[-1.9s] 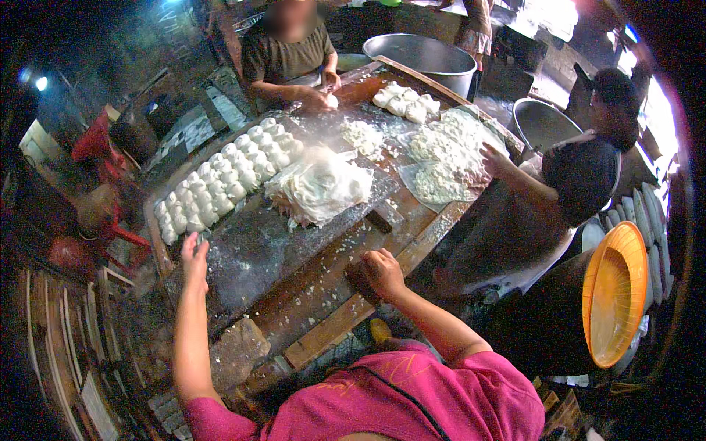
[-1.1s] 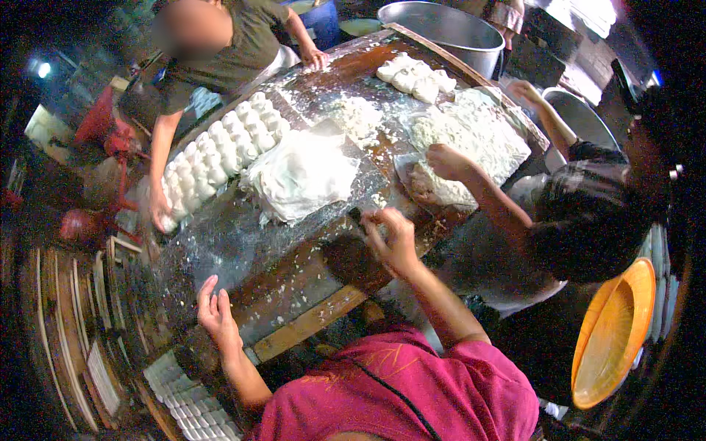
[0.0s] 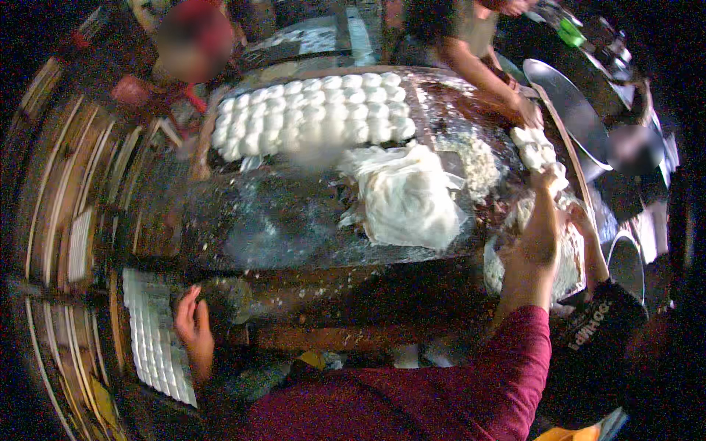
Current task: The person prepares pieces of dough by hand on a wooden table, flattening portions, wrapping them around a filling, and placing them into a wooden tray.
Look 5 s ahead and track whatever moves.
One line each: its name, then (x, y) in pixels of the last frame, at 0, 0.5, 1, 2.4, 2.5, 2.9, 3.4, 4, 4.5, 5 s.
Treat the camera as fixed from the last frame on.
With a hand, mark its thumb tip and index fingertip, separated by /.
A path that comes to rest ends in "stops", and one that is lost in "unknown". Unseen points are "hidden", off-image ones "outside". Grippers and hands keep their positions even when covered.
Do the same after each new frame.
white cloth-wrapped parcel of filling: (549, 176) (468, 150) (237, 222) (270, 213) (261, 221) (256, 221) (262, 214) (249, 213) (249, 224) (269, 214)
left hand: (202, 304)/(198, 290) (197, 288)/(192, 275) (149, 323)/(145, 315) (258, 211)/(255, 206) (245, 204)/(243, 203) (199, 199)/(200, 193) (209, 206)/(209, 200) (209, 203)/(213, 199) (211, 207)/(213, 198) (218, 209)/(214, 199)
right hand: (537, 170)/(546, 167) (475, 132)/(474, 120) (252, 216)/(249, 219) (315, 186)/(318, 188) (318, 195)/(319, 195) (285, 213)/(282, 206) (261, 166)/(264, 157) (261, 209)/(259, 201) (249, 268)/(246, 259) (272, 168)/(272, 161)

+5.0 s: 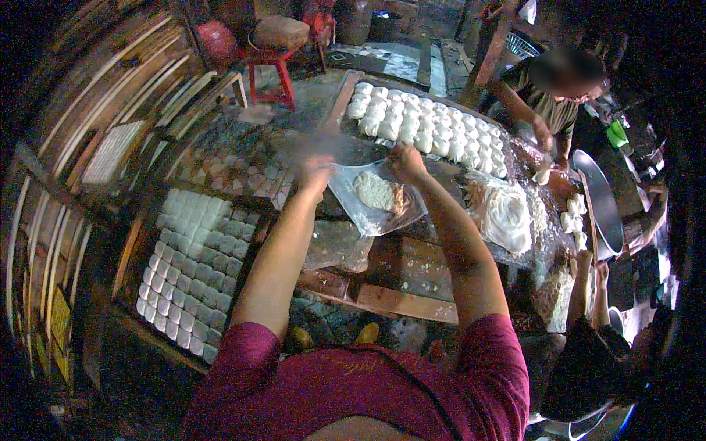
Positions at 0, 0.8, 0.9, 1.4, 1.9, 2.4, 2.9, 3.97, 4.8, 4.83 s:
white cloth-wrapped parcel of filling: (376, 193) (356, 191) (375, 195) (367, 192) (367, 191) (365, 191) (386, 202) (346, 204) (371, 183) (370, 181)
left hand: (330, 169)/(329, 159) (325, 160)/(322, 161) (333, 165)/(329, 164) (319, 168)/(316, 165) (298, 172)/(295, 169) (321, 166)/(321, 163) (397, 182)/(397, 181) (378, 166)/(380, 174) (376, 225)/(369, 213) (376, 225)/(369, 212)
right hand: (392, 156)/(393, 150) (391, 183)/(394, 179) (391, 204)/(394, 196) (401, 181)/(402, 181) (525, 190)/(526, 193) (450, 192)/(452, 191) (426, 192)/(430, 195) (365, 137)/(363, 137) (374, 207)/(365, 190) (373, 207)/(365, 189)

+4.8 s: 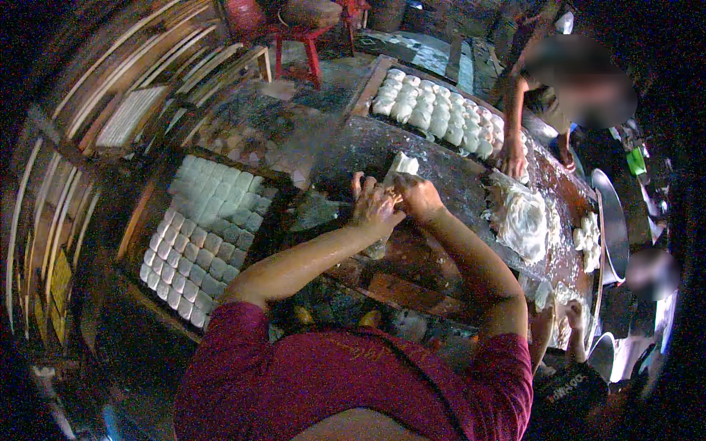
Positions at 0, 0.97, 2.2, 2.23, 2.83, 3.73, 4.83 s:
white cloth-wrapped parcel of filling: (402, 170) (407, 169) (412, 171) (413, 170) (438, 172) (419, 166) (448, 159)
left hand: (402, 214)/(397, 200) (419, 138)/(433, 144) (400, 154)/(402, 149) (400, 153)/(402, 149) (418, 148)/(414, 145) (415, 153)/(414, 152) (448, 165)/(444, 144)
right hand: (401, 196)/(395, 177) (419, 148)/(419, 137) (442, 192)/(440, 181) (442, 193)/(439, 182) (436, 195)/(429, 179) (424, 194)/(418, 174) (500, 299)/(505, 297)

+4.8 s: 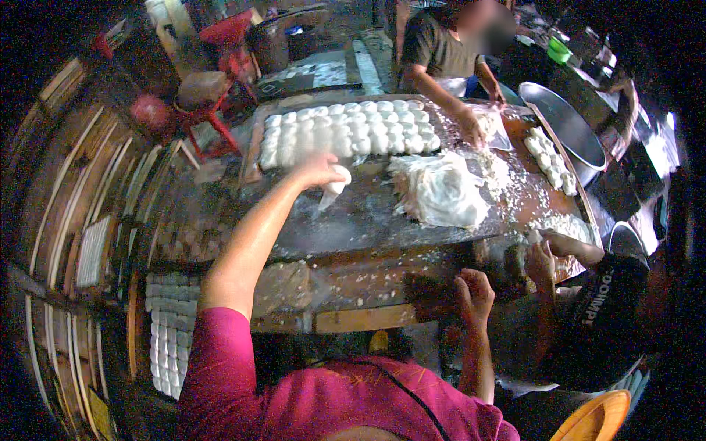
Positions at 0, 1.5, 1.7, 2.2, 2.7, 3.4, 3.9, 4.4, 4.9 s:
white cloth-wrapped parcel of filling: (336, 179) (431, 149) (439, 157) stops
long dark wooden board: (362, 209) (362, 209) (362, 209) (361, 209) (353, 208) (360, 211) (334, 165) (333, 114) (315, 124)
pile of white cloths: (441, 191) (441, 191) (441, 191) (462, 195) (447, 192) (446, 186) (414, 137) (393, 95) (372, 102)
left hand: (345, 182)/(335, 163) (426, 144)/(425, 142) (390, 134)/(392, 130) (255, 222)/(249, 226) (259, 228)/(241, 225) (249, 215)/(238, 226) (216, 171)/(202, 183) (235, 122)/(218, 128) (241, 131)/(222, 139)
right hand: (459, 279)/(464, 274) (480, 281)/(481, 278) (489, 276)/(490, 272) (508, 210)/(511, 219) (497, 214)/(502, 214) (504, 213)/(508, 211) (469, 159)/(476, 164) (438, 106)/(451, 119) (435, 114)/(444, 117)

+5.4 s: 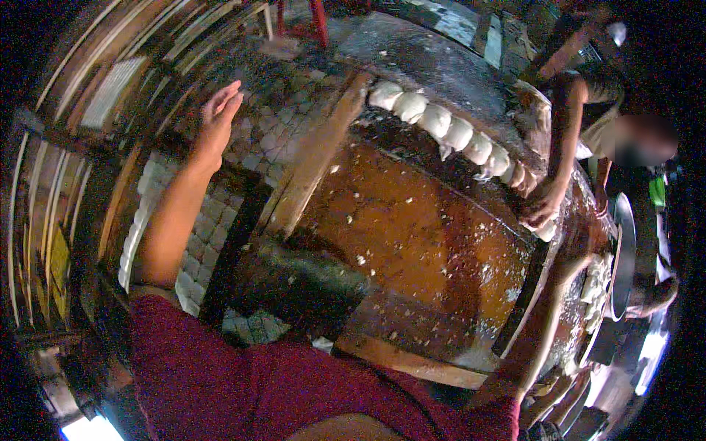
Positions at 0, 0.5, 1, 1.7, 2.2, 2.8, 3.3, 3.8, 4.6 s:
flat brown stone: (309, 287) (303, 280) (333, 255) (459, 57) (472, 64) stops
white cloth-wrapped parcel of filling: hidden hidden hidden hidden hidden (588, 318) (588, 318) (589, 319) (510, 287)
left hand: (243, 94)/(242, 85) (173, 238)/(175, 219) (166, 260)/(166, 245) (156, 303)/(151, 290) (193, 264)/(192, 243) (359, 299)/(373, 284) (442, 288)/(462, 245) (438, 299)/(457, 255) (455, 294)/(462, 252)
right hand: (574, 222)/(580, 214) (292, 312)/(284, 252) (326, 280)/(309, 231) (456, 84)/(455, 36) (422, 212)/(423, 186) (437, 372)/(448, 362) (565, 313)/(568, 306) (594, 308)/(593, 309) (531, 282)/(529, 278)

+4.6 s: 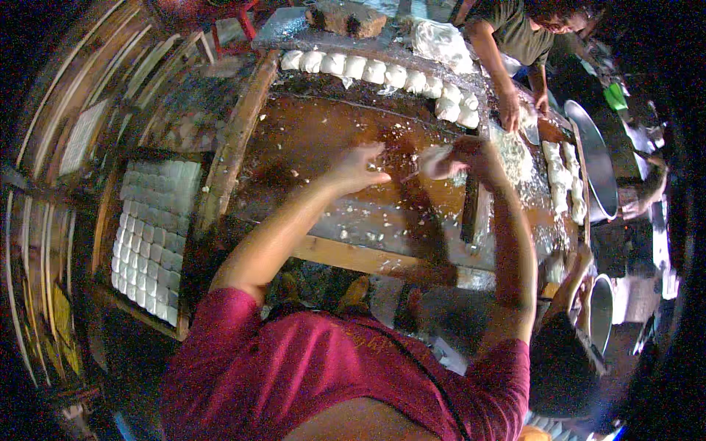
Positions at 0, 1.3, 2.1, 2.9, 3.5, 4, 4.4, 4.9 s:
white cloth-wrapped parcel of filling: (438, 163) (318, 155) (333, 158) (346, 166) (351, 166) (335, 173) stops
left hand: (384, 181)/(379, 148) (314, 174)/(315, 157) (289, 139)/(292, 134) (305, 145)/(304, 141) (306, 147)/(304, 141) (301, 146)/(299, 142) (296, 146)/(293, 144) (297, 153)/(294, 150)
right hand: (458, 154)/(457, 153) (374, 130)/(375, 127) (349, 173)/(344, 168) (340, 201)/(337, 193) (367, 146)/(363, 131) (346, 156)/(342, 144) (358, 164)/(366, 149) (370, 165)/(376, 159)

